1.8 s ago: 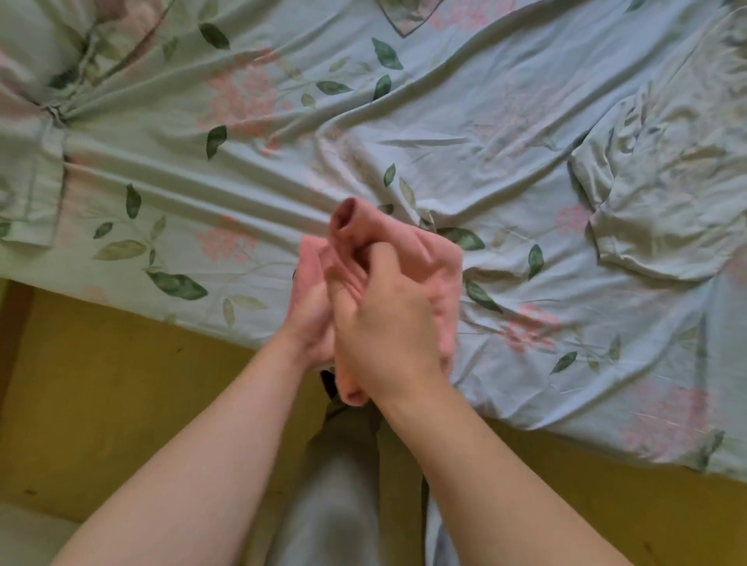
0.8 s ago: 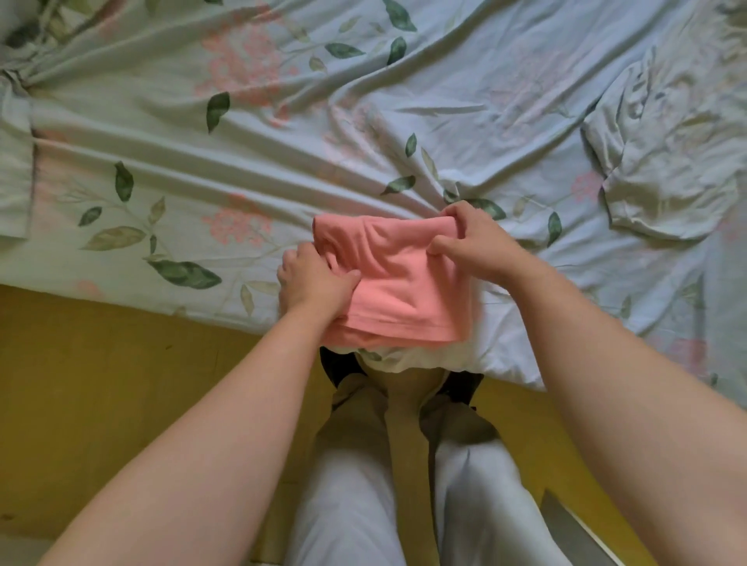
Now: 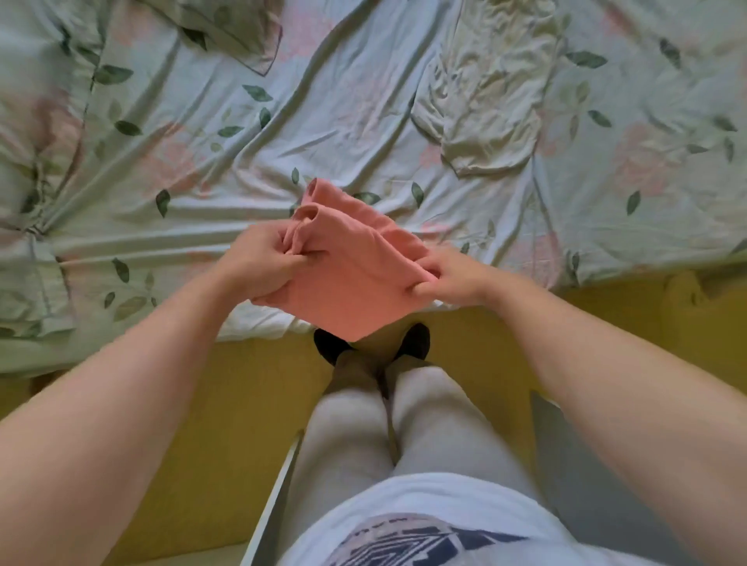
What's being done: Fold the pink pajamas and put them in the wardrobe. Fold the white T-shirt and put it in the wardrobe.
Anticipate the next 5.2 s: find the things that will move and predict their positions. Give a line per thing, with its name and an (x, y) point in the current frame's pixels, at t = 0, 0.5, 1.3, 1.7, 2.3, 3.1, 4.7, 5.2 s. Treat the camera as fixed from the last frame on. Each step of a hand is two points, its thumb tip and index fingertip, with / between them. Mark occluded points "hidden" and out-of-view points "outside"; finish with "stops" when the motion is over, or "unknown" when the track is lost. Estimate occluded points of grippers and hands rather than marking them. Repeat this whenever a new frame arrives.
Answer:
pink pajamas: (348, 266) (725, 201) outside hidden hidden hidden hidden hidden
left hand: (317, 261)/(312, 260) outside/(672, 119) outside unknown
right hand: (410, 296)/(409, 296) (666, 255)/(602, 237) outside unknown

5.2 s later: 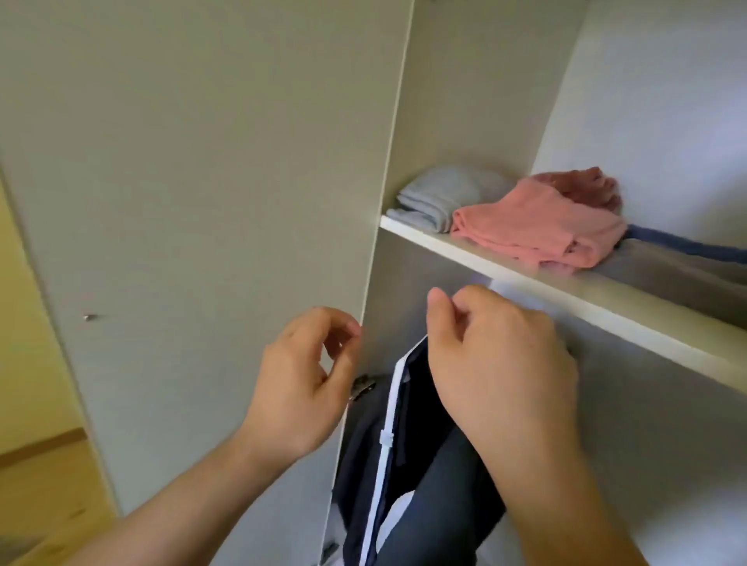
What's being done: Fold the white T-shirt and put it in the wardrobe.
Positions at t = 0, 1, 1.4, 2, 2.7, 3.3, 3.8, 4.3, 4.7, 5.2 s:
right hand: (434, 293)/(457, 340) outside outside outside unknown

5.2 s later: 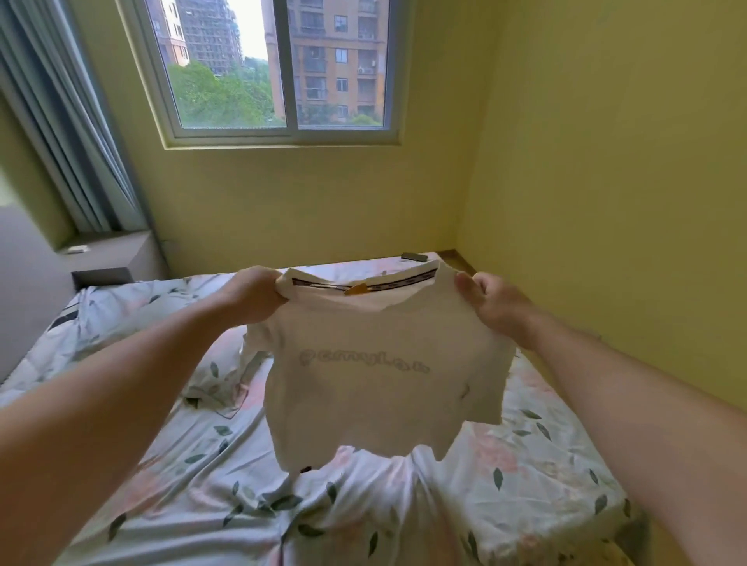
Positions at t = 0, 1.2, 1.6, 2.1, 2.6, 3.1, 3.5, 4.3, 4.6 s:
white T-shirt: (373, 368) (338, 471) (344, 485) (352, 490) (364, 497) (373, 495) (388, 490) (372, 466) (368, 462)
left hand: (286, 292)/(280, 298) (281, 396)/(277, 398) (306, 387)/(300, 389) (341, 418)/(346, 406) (388, 421)/(398, 411) (404, 428)/(404, 412) (418, 413)/(420, 411) (433, 450)/(424, 433) (442, 452)/(426, 423)
right hand: (452, 273)/(462, 299) (396, 389)/(400, 392) (405, 395)/(404, 393) (409, 403)/(409, 404) (423, 434)/(414, 422) (443, 416)/(442, 418) (466, 434)/(465, 437) (468, 442)/(476, 424) (469, 439)/(485, 447)

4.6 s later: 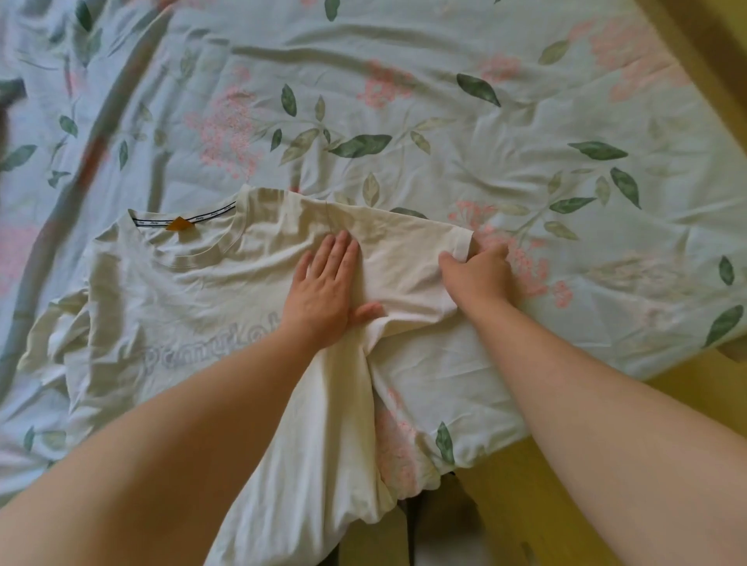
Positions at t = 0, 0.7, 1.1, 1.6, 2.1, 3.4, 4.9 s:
white T-shirt: (239, 350) (229, 353) (223, 368) (250, 392) (231, 388) (207, 387) (257, 374)
left hand: (384, 300)/(349, 239) (390, 303)/(347, 232) (391, 333)/(350, 263) (256, 230)/(312, 258) (261, 275)/(255, 259) (278, 331)/(261, 321) (308, 219)/(290, 237)
right hand: (445, 254)/(481, 254) (446, 242)/(475, 268) (426, 230)/(440, 245) (278, 271)/(297, 249) (313, 341)/(350, 289) (346, 358)/(357, 336) (373, 335)/(391, 329)

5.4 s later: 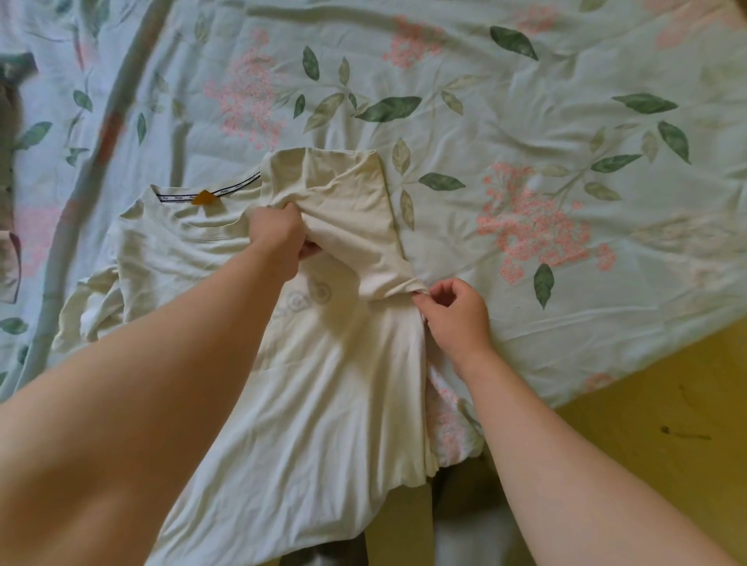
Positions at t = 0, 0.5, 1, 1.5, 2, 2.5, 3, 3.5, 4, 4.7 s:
white T-shirt: (286, 356) (298, 362) (322, 353) (311, 344) (318, 339) (273, 349) (272, 362) (261, 376) (225, 379) (224, 378)
left hand: (294, 210)/(293, 214) (358, 209)/(362, 219) (366, 169)/(367, 143) (370, 188)/(402, 186) (407, 129)/(421, 121) (260, 259)/(272, 256) (223, 293)/(220, 281) (86, 303)/(61, 298) outside/(4, 332) (28, 373)/(37, 355)
right hand: (413, 294)/(427, 300) (404, 281)/(431, 261) (458, 277)/(451, 255) (456, 259)/(466, 244) (457, 260)/(457, 252) (333, 331)/(323, 328) (313, 333)/(323, 329) (160, 348)/(161, 333) (138, 326)/(144, 307) (132, 329)/(132, 298)

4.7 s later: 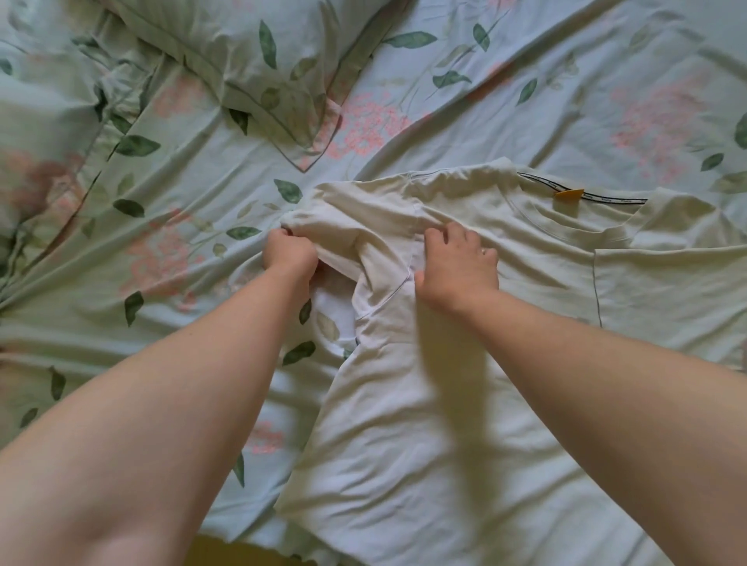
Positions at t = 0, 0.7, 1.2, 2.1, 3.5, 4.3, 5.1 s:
white T-shirt: (484, 373) (482, 366) (483, 366) (545, 387) (539, 375) (535, 325) (539, 417)
left hand: (296, 247)/(299, 232) (313, 214)/(300, 262) (350, 258)/(338, 252) (472, 299)/(432, 282) (459, 187)/(458, 193) (469, 105)/(476, 97) (405, 322)/(402, 310)
right hand: (421, 268)/(431, 239) (386, 312)/(411, 225) (384, 313)/(412, 225) (531, 245)/(526, 231) (732, 249)/(728, 258) outside (724, 454)/(718, 423)

